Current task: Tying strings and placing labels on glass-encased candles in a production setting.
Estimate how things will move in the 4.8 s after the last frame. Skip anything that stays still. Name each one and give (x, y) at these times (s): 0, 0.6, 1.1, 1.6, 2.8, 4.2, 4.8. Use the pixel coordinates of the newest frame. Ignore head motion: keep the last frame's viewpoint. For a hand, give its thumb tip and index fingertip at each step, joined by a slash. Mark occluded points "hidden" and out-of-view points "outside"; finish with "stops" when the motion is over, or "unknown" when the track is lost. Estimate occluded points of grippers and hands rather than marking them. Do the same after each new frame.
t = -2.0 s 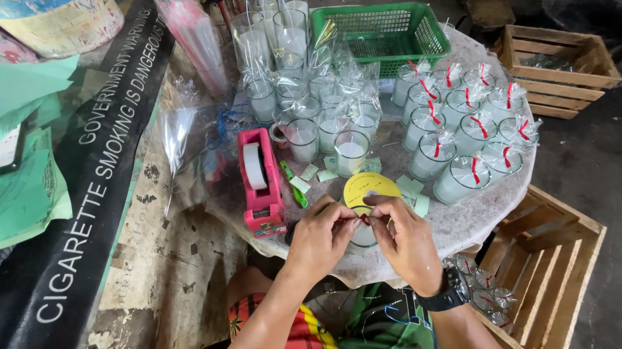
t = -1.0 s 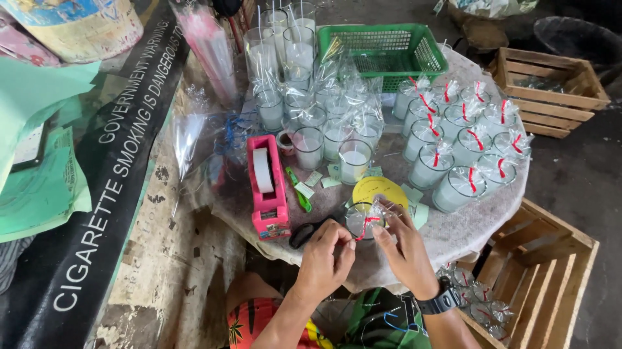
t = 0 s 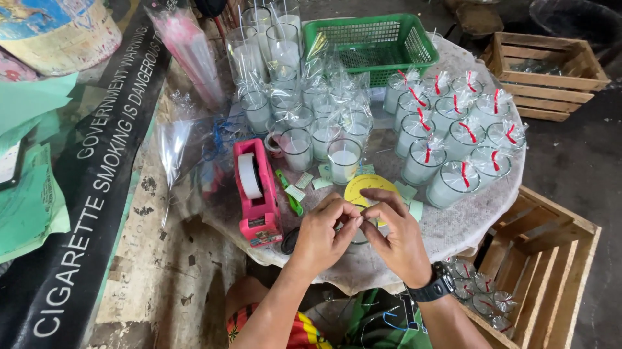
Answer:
wrapped glass candle: (360, 229) (355, 222) (361, 211) (361, 211) (365, 217) stops
red ribbon piece: (362, 222) (353, 229) (362, 217) (365, 222) (366, 212) (370, 209) (368, 216)
black-handled scissors: (291, 240) (291, 240) (291, 240) (291, 240) (315, 250) (372, 259) (352, 235)
left hand: (358, 217)/(355, 219) (360, 235)/(340, 234) (361, 226)/(348, 235) (364, 235)/(353, 245) (302, 261)/(307, 240) (375, 296)/(365, 274) (337, 265)/(337, 227)
right hand: (364, 223)/(365, 220) (369, 210)/(365, 216) (370, 200)/(371, 206) (369, 198)/(370, 204) (361, 237)/(398, 195) (395, 227)/(391, 230) (389, 203)/(386, 194)

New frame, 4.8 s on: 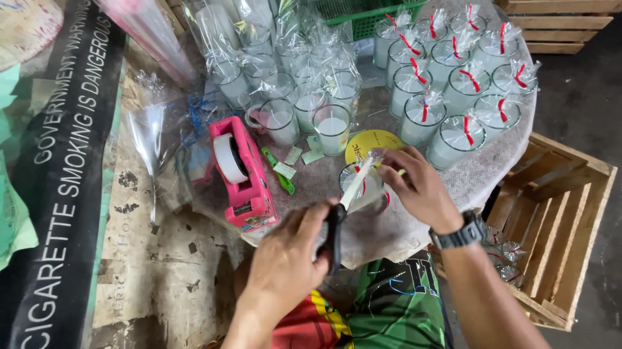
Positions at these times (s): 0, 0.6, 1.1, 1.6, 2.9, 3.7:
wrapped glass candle: (362, 186) (365, 192) (365, 194) (364, 193) outside (358, 39)
red ribbon piece: (362, 180) (362, 180) (362, 180) (362, 180) outside (358, 21)
black-handled scissors: (339, 215) (312, 189) (328, 185) (337, 178) (333, 197) (331, 194)
left hand: (333, 242)/(328, 203) (286, 214)/(299, 180) (299, 204)/(316, 180) (308, 194)/(322, 175) (325, 213)/(314, 181) (316, 209)/(307, 176)
right hand: (385, 168)/(381, 158) (379, 166)/(355, 159) (374, 167)/(377, 166) (379, 164)/(382, 162) (400, 14)/outside (355, 46)/(349, 10)

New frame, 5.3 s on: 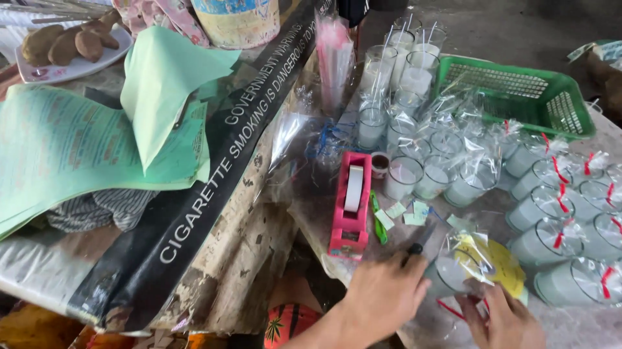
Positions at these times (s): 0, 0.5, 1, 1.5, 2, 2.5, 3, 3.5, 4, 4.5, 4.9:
black-handled scissors: (416, 249) (407, 263) stops
wrapped glass candle: (453, 271) (447, 284) (443, 294) (449, 276) (447, 279) (454, 275) stops
blue string: hidden hidden (321, 111) (330, 96) (323, 48) (372, 134) (463, 289) (469, 283) (475, 277) (448, 261) (388, 281)
left hand: (428, 282)/(416, 269) (328, 132)/(312, 142) (326, 101)/(324, 110) (324, 86)/(320, 88) (324, 45)/(320, 51) (394, 97)/(391, 98) (425, 273)/(417, 275) outside/(488, 332) (446, 262)/(498, 249) (424, 234)/(444, 225) (380, 258)/(400, 264)

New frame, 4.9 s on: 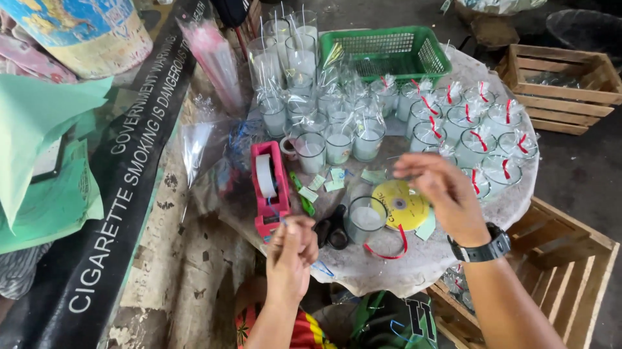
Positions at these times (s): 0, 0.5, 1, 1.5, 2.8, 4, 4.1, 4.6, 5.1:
blue string: (303, 242) (322, 228) (338, 205) (339, 203) (341, 205) (351, 194) stops
left hand: (291, 225)/(310, 224) (322, 207)/(332, 200) (363, 225)/(355, 192) (364, 223)/(360, 192) (364, 207)/(358, 210) (359, 205)/(353, 209) (358, 207)/(355, 208) (358, 215)/(352, 210) (357, 220)/(353, 212)
right hand: (416, 174)/(400, 161) (425, 195)/(424, 160) (370, 233)/(375, 179) (372, 213)/(369, 184) (381, 220)/(371, 202) (386, 216)/(379, 190) (379, 208)/(370, 205) (374, 213)/(374, 217) (367, 210)/(377, 217)

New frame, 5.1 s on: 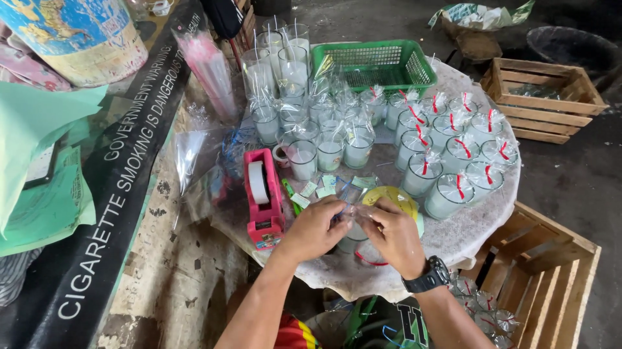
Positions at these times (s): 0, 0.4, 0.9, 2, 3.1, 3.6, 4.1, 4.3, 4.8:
wrapped glass candle: (354, 234) (352, 231) (350, 233) (364, 245) (377, 227) (362, 243) (390, 219) (386, 210) (375, 216)
blue string: (342, 196) (338, 204) (334, 206) hidden (363, 202) (401, 237) (399, 215) (405, 207) (386, 216)
left hand: (348, 225)/(344, 217) (347, 215)/(342, 211) (346, 220)/(345, 215) (351, 219)/(352, 220) (355, 197)/(351, 203) (397, 267)/(410, 279) (372, 226)/(370, 238) (388, 246)/(384, 252) (386, 255)/(387, 263)
right hand: (358, 215)/(367, 221) (358, 213)/(356, 213) (357, 217)/(359, 215) (364, 233)/(364, 232) (402, 204)/(389, 206) (419, 209)/(399, 215) (426, 201)/(408, 207) (434, 192)/(413, 199) (401, 192)/(390, 202)

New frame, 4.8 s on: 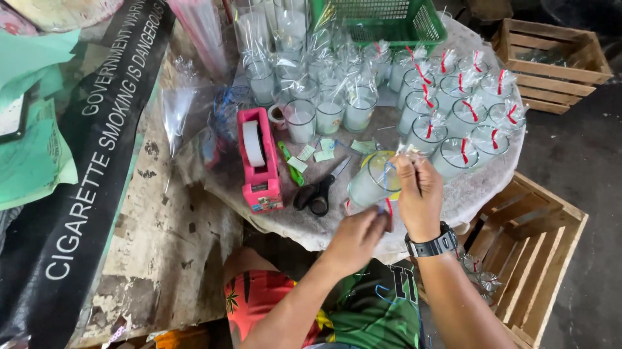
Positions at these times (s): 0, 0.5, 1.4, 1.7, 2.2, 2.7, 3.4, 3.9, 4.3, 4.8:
wrapped glass candle: (376, 180) (368, 189) (355, 196) (357, 198) (356, 202) (356, 204) (364, 212) (362, 205) stops
blue string: (387, 180) (365, 181) (358, 210) (350, 214) (353, 200) (346, 171) (370, 196) (364, 176) (364, 179) (381, 187)
left hand: (385, 220)/(385, 228) (329, 183)/(337, 195) (366, 239)/(364, 252) (340, 239)/(349, 242) (347, 222)/(349, 233) (321, 165)/(332, 143) (363, 191)/(366, 193) (362, 168)/(359, 167) (358, 174)/(359, 181) (360, 173)/(359, 182)
right hand: (405, 155)/(392, 165) (375, 167)/(378, 178) (367, 173)/(371, 183) (365, 173)/(368, 183) (387, 194)/(381, 173) (362, 184)/(359, 186) (363, 179)/(361, 178) (376, 177)/(374, 178) (365, 182)/(371, 174) (383, 179)/(372, 185)

